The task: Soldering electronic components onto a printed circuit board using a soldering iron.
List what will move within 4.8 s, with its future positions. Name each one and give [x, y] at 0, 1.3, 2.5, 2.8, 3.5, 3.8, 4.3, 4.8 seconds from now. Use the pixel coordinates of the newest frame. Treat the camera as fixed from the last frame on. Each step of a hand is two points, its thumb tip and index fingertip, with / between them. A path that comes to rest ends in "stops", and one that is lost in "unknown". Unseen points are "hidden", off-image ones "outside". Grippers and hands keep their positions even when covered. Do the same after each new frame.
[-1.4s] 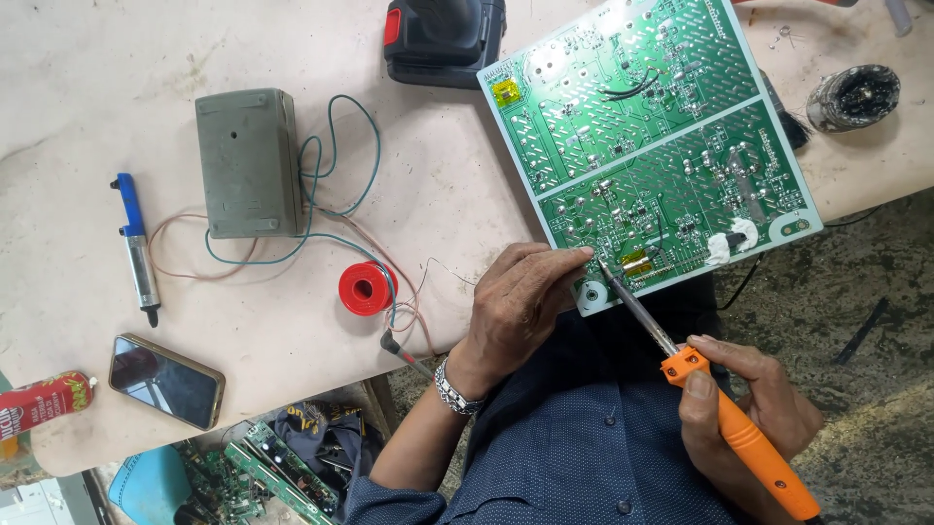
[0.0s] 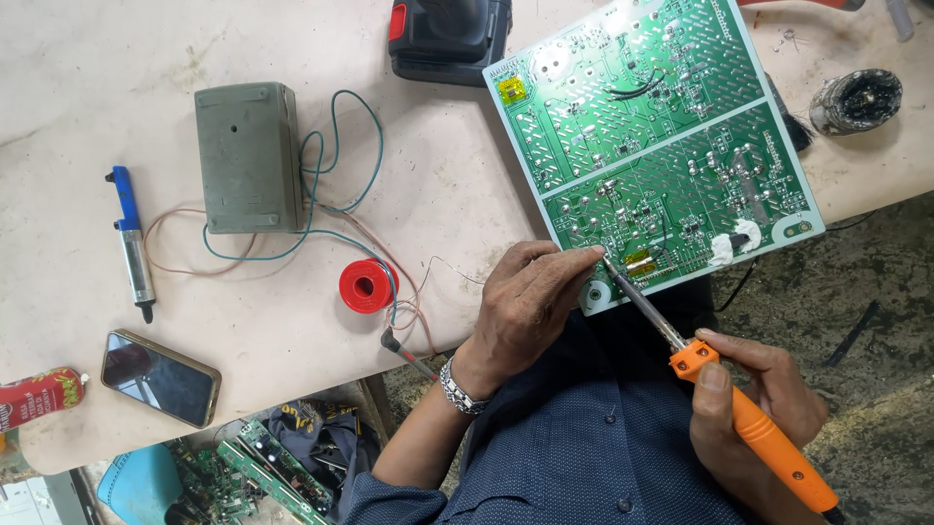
orange soldering iron: [712, 379] [820, 265] [732, 358] [734, 359] [720, 369] [717, 369] [802, 377] outside
thin solder wire: [470, 279] [467, 313] [469, 290] [471, 290] [473, 289] [471, 288] [463, 289] [380, 280]
left hand: [589, 275]/[596, 254] [579, 301]/[579, 279] [581, 278]/[579, 261] [582, 278]/[583, 261] [582, 278]/[584, 259] [584, 276]/[586, 260] [571, 278]/[578, 260] [570, 316]/[599, 300]
right hand: [720, 364]/[716, 333] [840, 243]/[813, 231] [743, 340]/[731, 320] [745, 342]/[733, 320] [731, 350]/[724, 328] [730, 354]/[723, 331] [839, 404]/[823, 353] outside

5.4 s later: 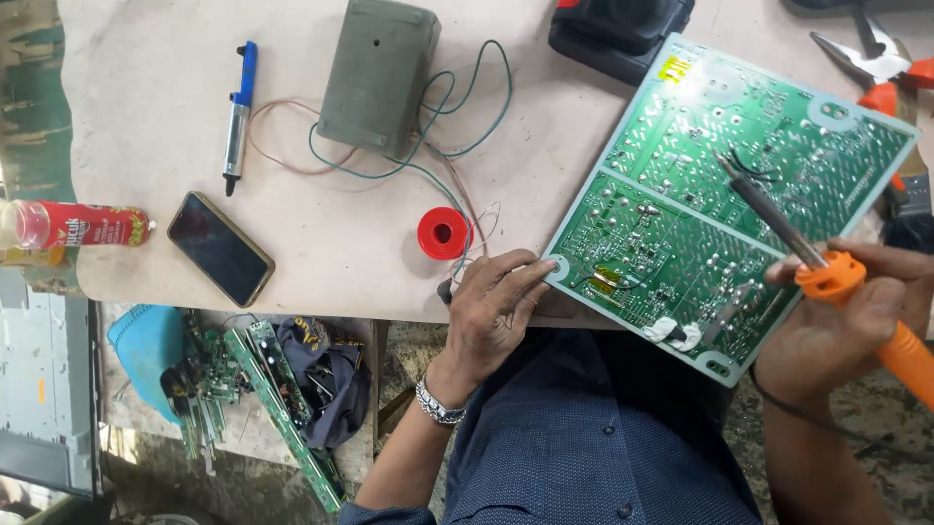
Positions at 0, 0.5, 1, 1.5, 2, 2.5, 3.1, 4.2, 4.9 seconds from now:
orange soldering iron: [843, 289] [738, 331] [630, 313] [732, 312] outside [850, 379] [740, 402] [804, 361] [707, 355]
green printed circuit board: [715, 211] [718, 201] [718, 201] [714, 211] [753, 223] [922, 76] [730, 242] [728, 224] [731, 204]
thin solder wire: [489, 230] [489, 230] [488, 271] [511, 297] hidden hidden [494, 260] [503, 289] [499, 222]
left hand: [544, 279]/[549, 259] [606, 297]/[608, 266] [579, 326]/[597, 283] [542, 265]/[530, 226] [575, 269]/[581, 248] [726, 47]/outside [538, 295]/[555, 281] [529, 310]/[532, 297] [564, 248]/[557, 241]
right hand: [881, 317]/[846, 247] [716, 358]/[744, 333] [594, 344]/[621, 333] [647, 397]/[704, 334] [876, 351]/[892, 295] outside [689, 411]/[707, 410] [801, 373]/[810, 353] [694, 361]/[735, 336]

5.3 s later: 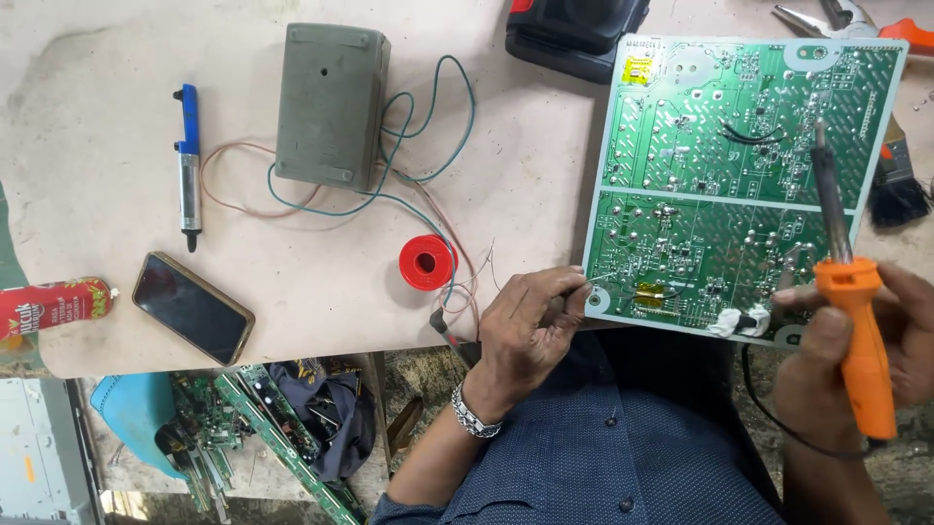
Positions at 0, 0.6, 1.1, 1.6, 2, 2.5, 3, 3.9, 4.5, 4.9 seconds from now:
orange soldering iron: [849, 292] [763, 383] [753, 381] [754, 381] [757, 377] [759, 377] [758, 377] [765, 379] [759, 376] [808, 377]
thin solder wire: [493, 277] [508, 276] stops
left hand: [587, 291]/[579, 277] [607, 287]/[601, 279] [608, 287]/[601, 280] [606, 284]/[599, 278] stops
right hand: [831, 310]/[877, 270] [780, 381]/[758, 346] [769, 379]/[749, 345] [771, 377]/[750, 345] [784, 375]/[753, 341] [785, 373]/[756, 338] [783, 373]/[755, 340] [793, 378]/[760, 335] [786, 371]/[755, 342] [839, 381]/[805, 332]

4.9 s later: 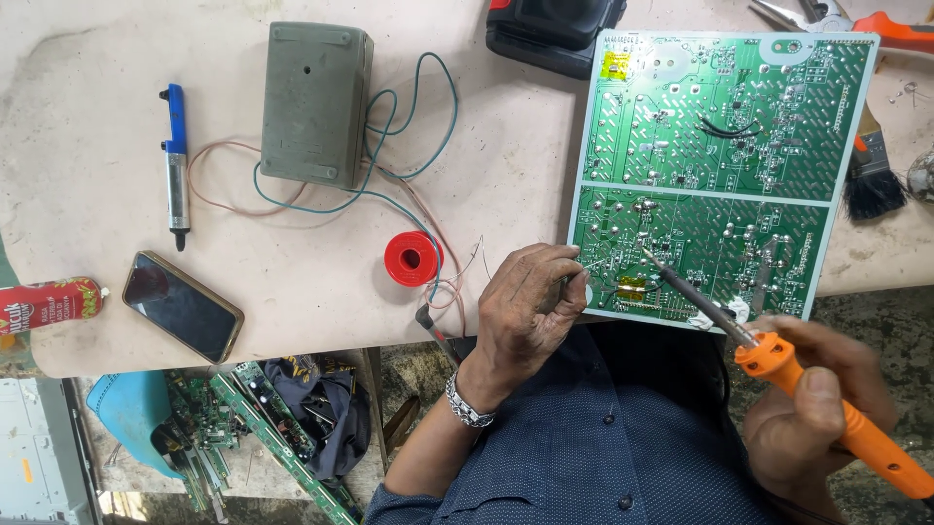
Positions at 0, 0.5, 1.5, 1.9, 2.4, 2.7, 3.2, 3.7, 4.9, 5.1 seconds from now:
orange soldering iron: [784, 369] [760, 351] [757, 355] [756, 356] [754, 356] [754, 356] [757, 356] [758, 355] [772, 335] [772, 328]
left hand: [583, 275]/[576, 267] [592, 267]/[586, 260] [596, 265]/[590, 261] [598, 264]/[593, 260] [599, 263]/[594, 259] [596, 265]/[590, 261] [599, 263]/[594, 260] [597, 264]/[592, 260] stops
right hand: [813, 373]/[782, 324] [785, 351]/[756, 311] [780, 350]/[747, 315] [778, 350]/[744, 317] [775, 353]/[743, 319] [775, 354]/[744, 319] [777, 352]/[745, 316] [780, 349]/[749, 315] [795, 323]/[755, 301] [796, 315]/[755, 297]

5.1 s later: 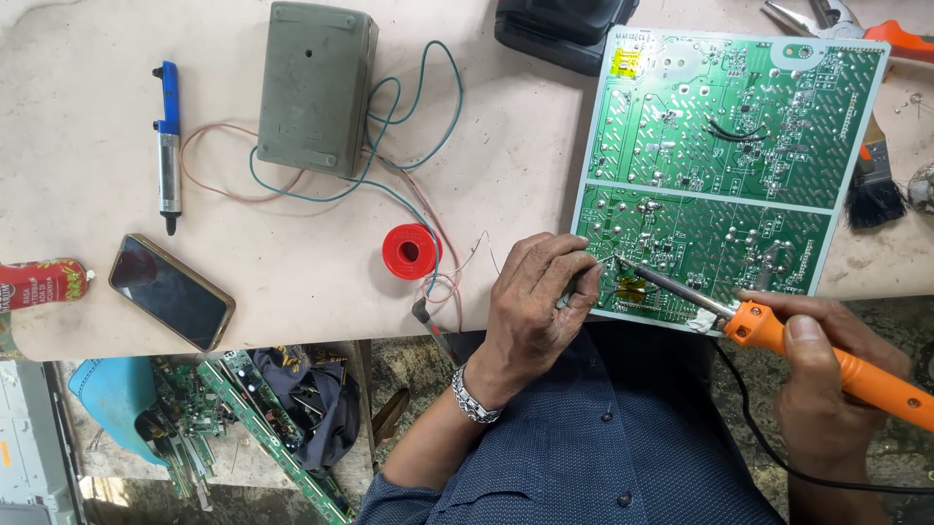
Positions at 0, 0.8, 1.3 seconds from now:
orange soldering iron: [773, 334] [790, 287] [792, 286]
right hand: [799, 322]/[757, 303] [805, 263]/[759, 262] [804, 262]/[761, 263]

